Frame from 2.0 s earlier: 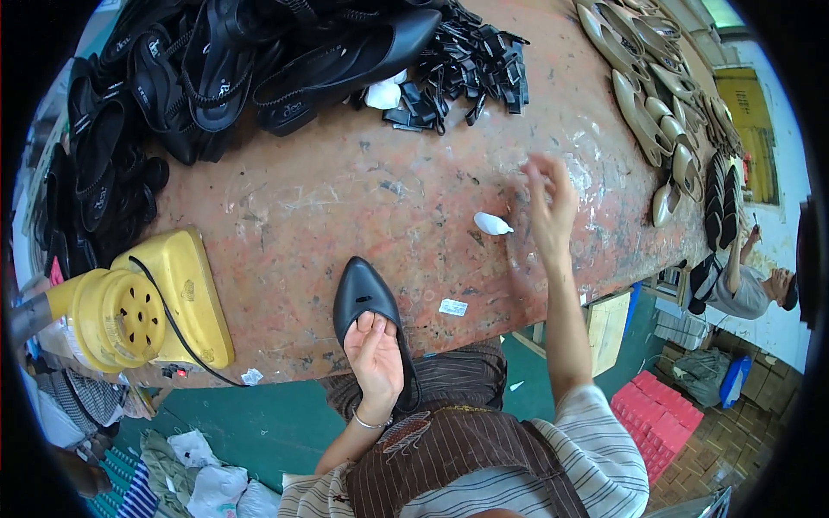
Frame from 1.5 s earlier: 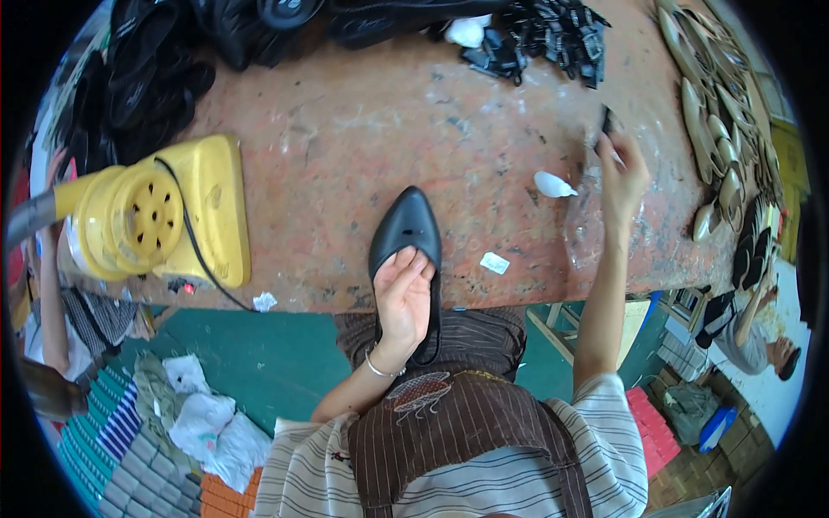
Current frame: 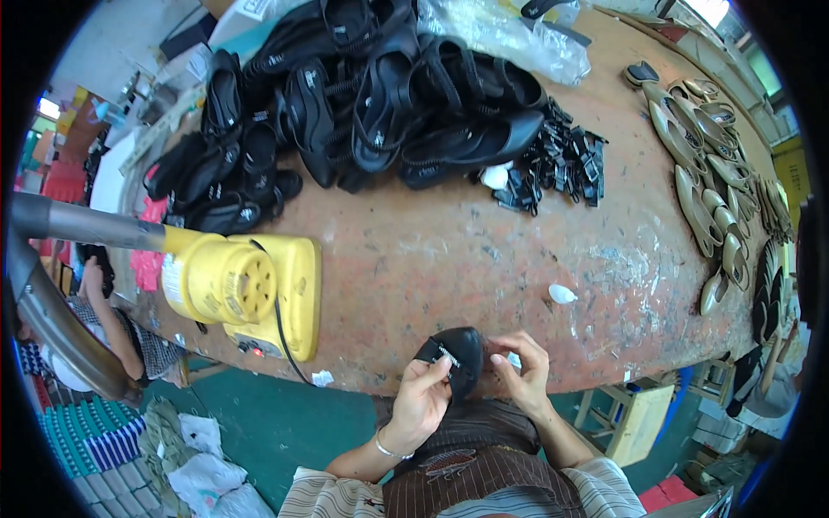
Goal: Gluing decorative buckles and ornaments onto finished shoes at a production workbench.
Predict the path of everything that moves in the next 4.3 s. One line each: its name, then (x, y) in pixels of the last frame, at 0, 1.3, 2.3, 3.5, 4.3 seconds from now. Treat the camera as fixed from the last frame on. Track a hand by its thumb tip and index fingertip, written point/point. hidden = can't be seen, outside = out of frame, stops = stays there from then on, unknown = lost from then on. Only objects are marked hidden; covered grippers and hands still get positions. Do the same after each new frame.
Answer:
small white glue bottle: (562, 294) (562, 294) (562, 294) (551, 332) (501, 345)
black pointed slingback shoe: hidden (500, 88) (438, 234) (460, 374) (467, 359)
black pointed slingback shoe: hidden (488, 91) (405, 220) (404, 259) (404, 259)
black pointed slingback shoe: hidden (475, 93) (358, 231) (358, 262) (358, 262)
black pointed slingback shoe: hidden (467, 94) (327, 288) (328, 304) (328, 304)
left hand: (440, 357)/(444, 357) (473, 98)/(435, 74) (399, 258)/(374, 229) (434, 390)/(434, 364) (478, 356)/(476, 354)
right hand: (490, 359)/(493, 340) (495, 349)/(492, 342) (558, 333)/(574, 322) (546, 335)/(550, 322) (509, 355)/(508, 340)

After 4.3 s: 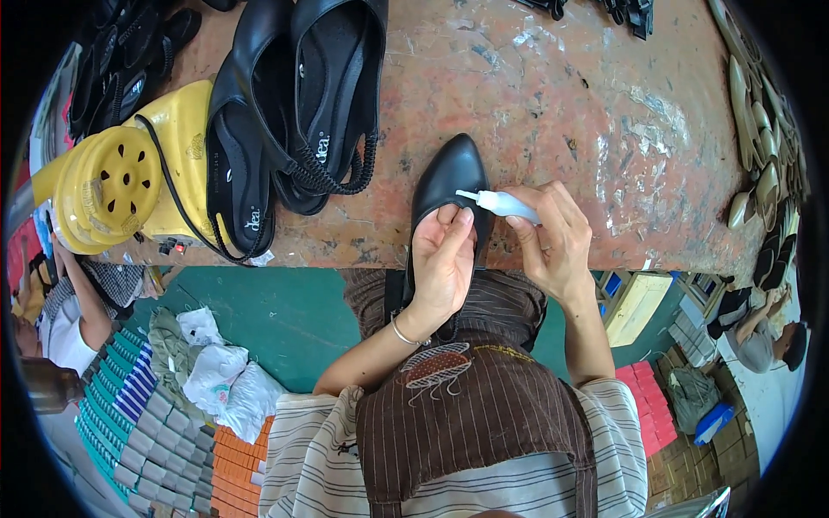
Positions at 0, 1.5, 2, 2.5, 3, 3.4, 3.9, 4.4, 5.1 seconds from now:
small white glue bottle: (505, 205) (501, 205) (560, 141) (560, 155) stops
black pointed slingback shoe: (451, 218) (448, 219) (453, 211) (445, 222) (450, 214) (446, 222) (445, 218) (327, 316) hidden
black pointed slingback shoe: (337, 78) (337, 78) (337, 78) (337, 78) (337, 78) (337, 78) (337, 78) (337, 78) (462, 212)
black bow buckle with silver trim: hidden hidden hidden (640, 30) (669, 152) (463, 196) (451, 184) hidden hidden
left hand: (466, 213)/(463, 211) (467, 211)/(461, 227) (467, 212)/(449, 226) (450, 219)/(442, 220) (467, 209)/(449, 223) (466, 210)/(470, 204) (459, 200)/(468, 199) (287, 355)/(273, 314) unknown
right hand: (513, 215)/(513, 194) (518, 220)/(516, 198) (554, 151)/(564, 119) (635, 45)/(645, 37) (674, 174)/(666, 160) (489, 202)/(488, 191) (479, 190)/(488, 190) (456, 131)/(440, 140) (479, 259)/(510, 201)

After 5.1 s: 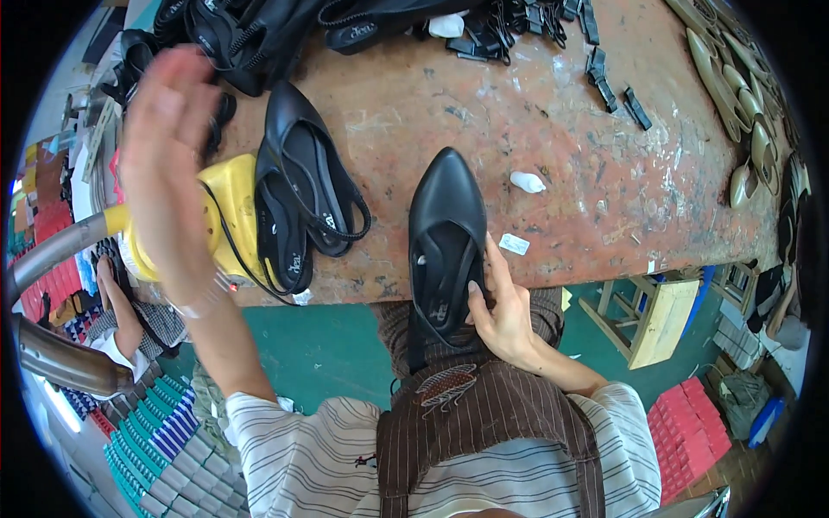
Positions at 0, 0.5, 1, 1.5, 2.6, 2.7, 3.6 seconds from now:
small white glue bottle: (527, 183) (521, 183) (487, 234) (470, 235) (476, 235) (480, 233) (530, 155)
left hand: (171, 103)/(182, 79) (446, 223)/(442, 203) (458, 271)/(444, 237) (461, 267)/(448, 224) (461, 266)/(449, 232) (461, 264)/(448, 234) (439, 255)/(434, 259)
right hand: (475, 285)/(492, 231) (518, 194)/(535, 168) (492, 246)/(492, 222) (478, 247)/(481, 228) (486, 247)/(494, 238) (491, 245)/(496, 232) (605, 105)/(617, 93)

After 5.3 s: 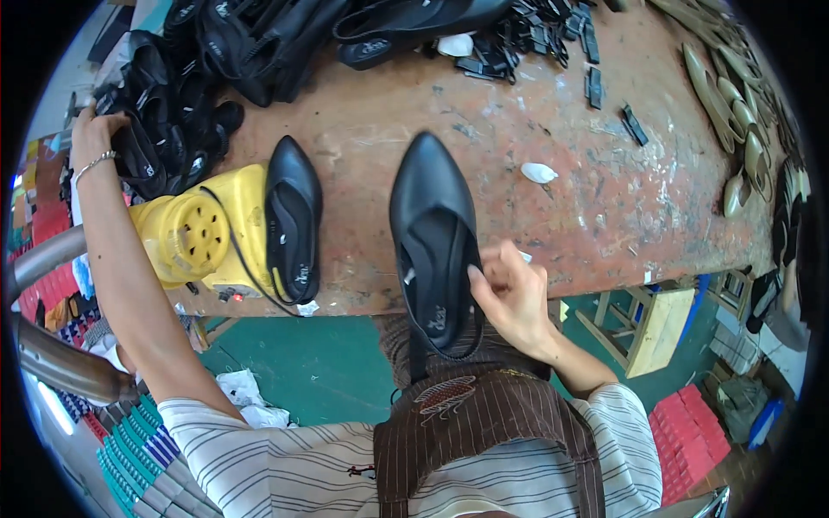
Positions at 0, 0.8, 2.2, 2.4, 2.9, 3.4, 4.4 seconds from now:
small white glue bottle: (539, 172) (547, 208) (479, 248) (476, 248) (475, 248) (516, 210) (479, 188)
black pointed slingback shoe: (434, 243) (462, 236) (447, 268) (448, 267) (448, 267) (451, 266) (444, 272)
left hand: (90, 77)/(98, 74) (460, 216)/(456, 214) (468, 269)/(461, 247) (469, 270)/(461, 254) (468, 269)/(461, 251) (469, 269)/(457, 262) (456, 268)/(440, 268)
right hand: (465, 264)/(471, 251) (534, 209)/(544, 192) (484, 259)/(492, 244) (485, 259)/(492, 246) (486, 260)/(494, 249) (506, 224)/(510, 205) (642, 149)/(648, 140)

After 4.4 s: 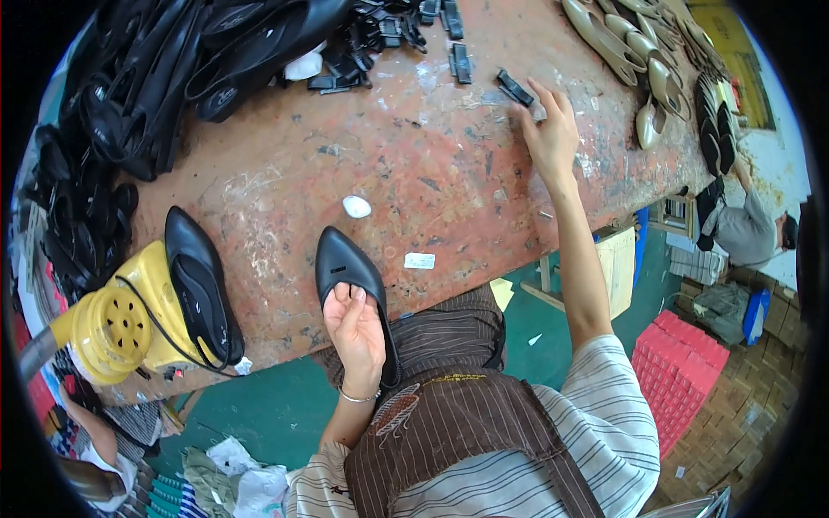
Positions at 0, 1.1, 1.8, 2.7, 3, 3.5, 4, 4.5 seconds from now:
small white glue bottle: (356, 206) (356, 206) (356, 206) (361, 201) (372, 207) (420, 256) (389, 260) (381, 256)
black pointed slingback shoe: (201, 285) (201, 285) (201, 285) (204, 278) (220, 271) (374, 305) (372, 285) (376, 280)
black bow buckle with silver trim: (514, 88) (334, 268) (328, 310) hidden hidden hidden hidden hidden
left hand: (363, 288)/(347, 294) (356, 286)/(361, 280) (341, 303)/(354, 302) (178, 266)/(150, 230) (186, 262)/(172, 217) (344, 298)/(322, 259) (362, 279)/(357, 273) (374, 272)/(368, 260)
right hand: (533, 106)/(538, 95) (360, 257)/(363, 253) (416, 224)/(413, 219) (376, 210)/(375, 177) (382, 211)/(383, 194) (421, 257)/(417, 236) (402, 268)/(394, 246) (397, 261)/(390, 242)

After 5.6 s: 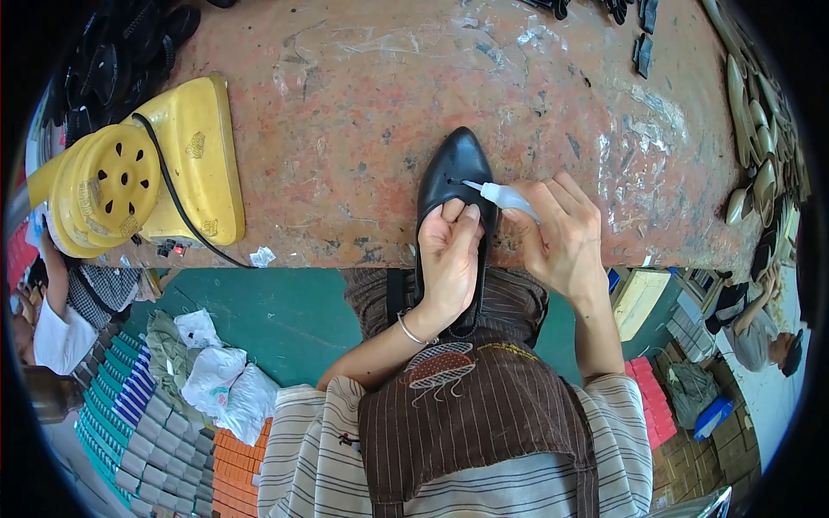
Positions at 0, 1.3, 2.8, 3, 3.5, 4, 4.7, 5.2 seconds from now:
small white glue bottle: (505, 197) (557, 99) stops
black pointed slingback shoe: (456, 215) (456, 217) (111, 74) hidden hidden hidden hidden hidden
black bow buckle with silver trim: (642, 54) (575, 162) hidden hidden hidden hidden hidden hidden
left hand: (474, 205)/(473, 200) (442, 207)/(454, 210) unknown
right hand: (516, 210)/(520, 192) (598, 177)/(589, 167) (572, 163)/(567, 173) (564, 166)/(563, 176) (562, 172)/(564, 184) (557, 189)/(568, 183) (565, 174)/(577, 174) (562, 171)/(568, 173)

